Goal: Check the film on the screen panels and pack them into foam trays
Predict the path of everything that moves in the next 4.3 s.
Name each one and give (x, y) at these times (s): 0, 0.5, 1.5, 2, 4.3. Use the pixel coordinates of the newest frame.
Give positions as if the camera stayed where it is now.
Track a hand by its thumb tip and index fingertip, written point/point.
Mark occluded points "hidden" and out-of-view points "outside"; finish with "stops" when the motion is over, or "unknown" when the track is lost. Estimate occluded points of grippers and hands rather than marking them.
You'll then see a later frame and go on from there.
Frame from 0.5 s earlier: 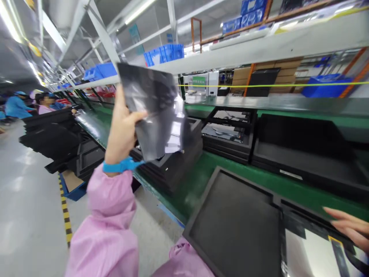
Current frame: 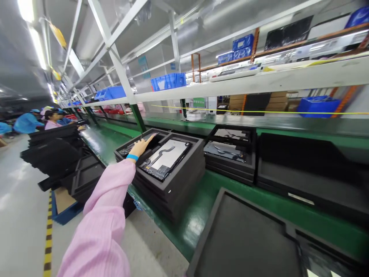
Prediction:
black screen panel with clear film: (138, 145) (151, 147) (151, 147) (151, 147) hidden
black screen panel with clear film: (330, 265) (330, 265) hidden (295, 261) outside
left hand: (152, 147)/(152, 140) (161, 150)/(163, 145) outside (250, 242)/(243, 226) (230, 254)/(215, 210)

